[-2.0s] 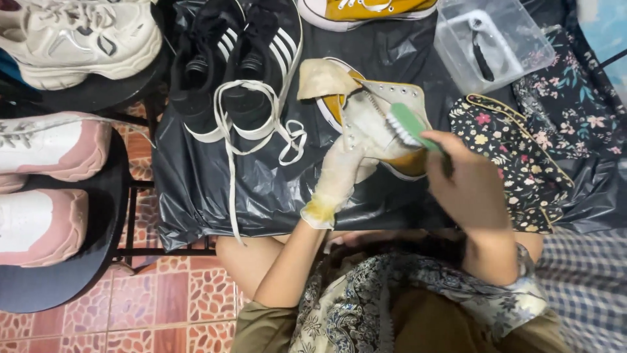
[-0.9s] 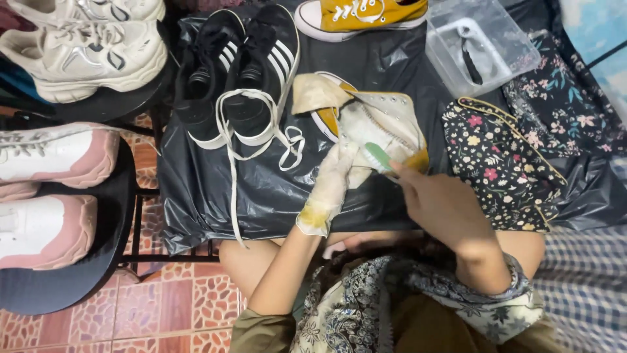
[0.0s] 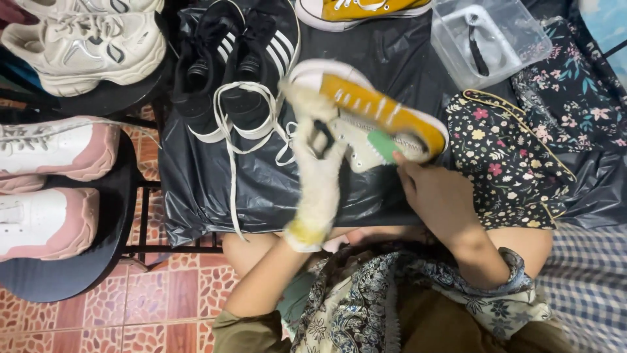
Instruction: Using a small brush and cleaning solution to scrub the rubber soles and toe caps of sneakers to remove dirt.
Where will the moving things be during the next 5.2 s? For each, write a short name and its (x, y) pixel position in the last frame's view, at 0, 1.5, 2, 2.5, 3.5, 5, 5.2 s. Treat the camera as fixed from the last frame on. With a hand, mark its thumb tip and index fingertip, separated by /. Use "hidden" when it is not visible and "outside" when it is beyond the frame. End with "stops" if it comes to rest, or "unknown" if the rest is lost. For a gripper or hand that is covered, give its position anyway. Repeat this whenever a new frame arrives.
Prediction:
unlaced yellow canvas sneaker: (372, 112) (380, 76) (374, 74) (374, 78) (350, 73) (354, 74) (352, 77)
small green scrub brush: (385, 147) (401, 87) (358, 103) (416, 78) (476, 36) (345, 110) (390, 72)
left hand: (346, 141)/(306, 118) (382, 53)/(360, 54) (358, 58)/(354, 57) (368, 50)/(356, 50) (345, 26)/(318, 57) (340, 54)/(331, 68) (347, 53)/(333, 67)
right hand: (396, 174)/(409, 183) (407, 96)/(418, 117) (383, 114)/(365, 105) (420, 89)/(425, 84) (490, 35)/(485, 41) (355, 126)/(353, 124) (400, 87)/(402, 85)

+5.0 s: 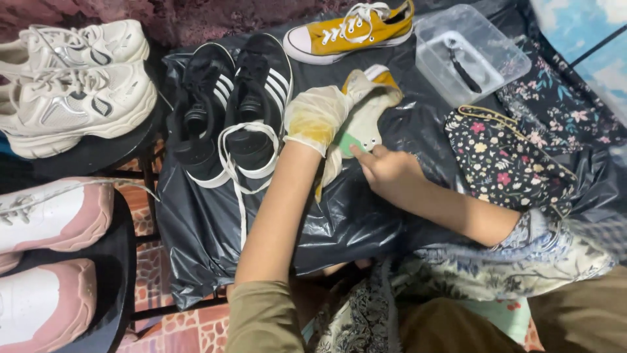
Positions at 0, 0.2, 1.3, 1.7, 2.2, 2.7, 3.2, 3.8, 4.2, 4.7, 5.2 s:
unlaced yellow canvas sneaker: (359, 112) (357, 115) (366, 115) (363, 117) (363, 116) (363, 115) (363, 120) (358, 116) (363, 117) (365, 122) (364, 124)
small green scrub brush: (352, 146) (388, 106) (361, 137) (390, 107) (362, 137) (362, 143) (392, 113) (386, 106) (377, 116) (388, 118) (345, 151)
left hand: (344, 95)/(334, 108) (352, 94)/(335, 107) (360, 95)/(339, 109) (358, 92)/(338, 107) (360, 87)/(336, 108) (355, 96)/(335, 111) (351, 106)/(341, 110) (353, 96)/(339, 109) (358, 98)/(341, 107) (360, 102)/(343, 107) (361, 103)/(347, 107)
right hand: (364, 160)/(361, 158) (401, 119)/(401, 116) (377, 148)/(375, 145) (401, 122)/(401, 122) (382, 147)/(382, 151) (382, 160)/(379, 157) (400, 131)/(395, 118) (387, 120)/(389, 112) (390, 142)/(399, 148) (400, 136)/(412, 145) (358, 156)/(355, 157)

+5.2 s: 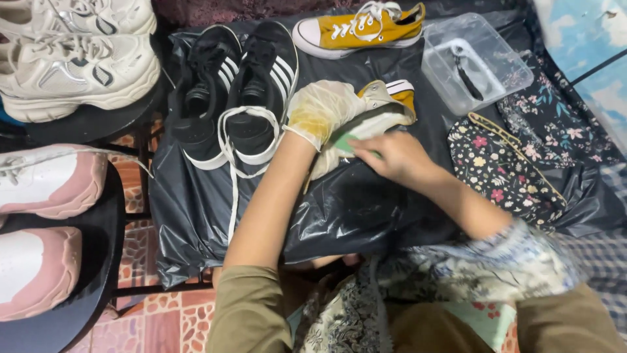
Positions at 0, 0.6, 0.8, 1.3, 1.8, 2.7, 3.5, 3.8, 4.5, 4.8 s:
unlaced yellow canvas sneaker: (366, 118) (375, 112) (364, 111) (366, 116) (374, 114) (363, 112) (381, 148) (382, 148) (369, 157) (365, 160)
small green scrub brush: (345, 144) (340, 134) (352, 125) (341, 144) (354, 147) (397, 117) (461, 59) (462, 50) (372, 155) (351, 139)
left hand: (366, 96)/(351, 99) (364, 104)/(346, 103) (361, 96)/(345, 99) (361, 93)/(347, 98) (374, 88)/(349, 100) (363, 85)/(342, 97) (389, 142)/(376, 121) (360, 133)/(319, 99) (338, 148)/(321, 89) (369, 110)/(336, 85)
right hand: (357, 150)/(354, 151) (343, 127)/(341, 128) (369, 125)/(354, 122) (351, 151)/(338, 141) (359, 157)/(369, 161) (413, 136)/(408, 136) (476, 55)/(493, 55) (480, 49)/(481, 52) (398, 169)/(385, 154) (369, 154)/(352, 135)

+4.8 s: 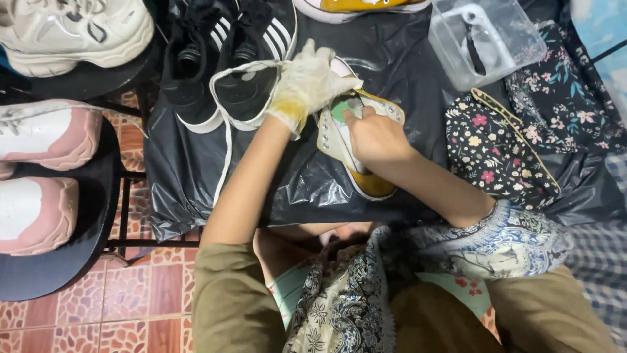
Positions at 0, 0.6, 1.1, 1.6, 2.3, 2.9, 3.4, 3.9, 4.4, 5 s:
small green scrub brush: (344, 113) (350, 117) (352, 129) (340, 156) (344, 147) (345, 107) (346, 131) (341, 142) (337, 106) (337, 137)
left hand: (361, 83)/(332, 54) (332, 107)/(324, 70) (340, 90)/(328, 67) (337, 88)/(327, 61) (333, 73)/(329, 59) (336, 86)/(333, 71) (336, 89)/(335, 75) (333, 88)/(331, 75) (327, 87)/(326, 78) (322, 81)/(320, 73)
right hand: (360, 129)/(346, 109) (376, 138)/(362, 118) (375, 153)/(371, 147) (355, 191)/(346, 182) (353, 174)/(353, 169) (347, 121)/(343, 107) (361, 168)/(353, 147) (340, 170)/(350, 169) (340, 120)/(337, 111) (372, 157)/(360, 148)

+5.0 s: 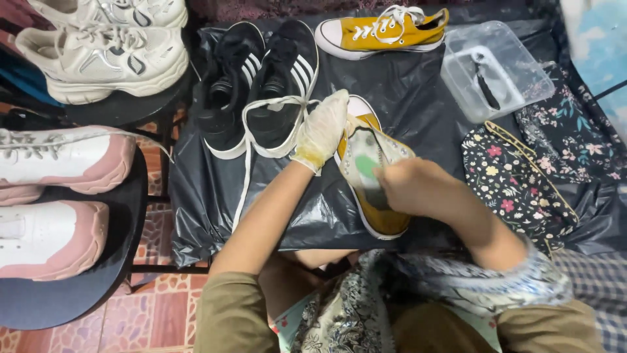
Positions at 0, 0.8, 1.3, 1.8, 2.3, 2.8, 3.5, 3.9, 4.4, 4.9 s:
small green scrub brush: (367, 167) (472, 66) (429, 110) (370, 148) (381, 157) (374, 152) (365, 139) (362, 139) (370, 160) (373, 155)
left hand: (350, 114)/(347, 107) (364, 156)/(366, 115) (350, 152)/(353, 99) (367, 120)/(362, 98) (366, 123)/(363, 96) (360, 125)/(368, 105) (348, 119)/(357, 107) (353, 118)/(361, 107) (347, 117)/(354, 106) (352, 112)/(355, 106)
right hand: (403, 187)/(390, 178) (489, 71)/(483, 75) (461, 136)/(456, 117) (380, 174)/(373, 160) (402, 194)/(394, 178) (389, 192)/(389, 179) (375, 151)/(368, 144) (378, 167)/(368, 146) (392, 212)/(385, 193) (381, 198)/(371, 180)

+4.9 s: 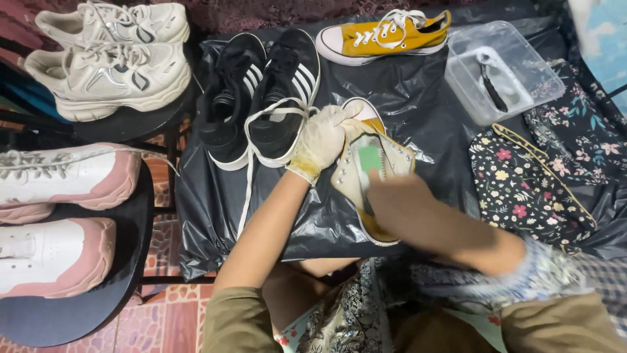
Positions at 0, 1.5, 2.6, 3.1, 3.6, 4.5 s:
small green scrub brush: (371, 160) (368, 141) (364, 133) stops
left hand: (347, 118)/(349, 112) (353, 118)/(358, 102) (351, 116)/(353, 101) (347, 115)/(353, 106) (350, 119)/(348, 115) (347, 113)/(352, 111)
right hand: (381, 203)/(370, 186) (370, 156)/(377, 152) (363, 138)/(372, 143) (371, 146)/(371, 134) (372, 147)/(368, 133) (376, 144)/(366, 130)

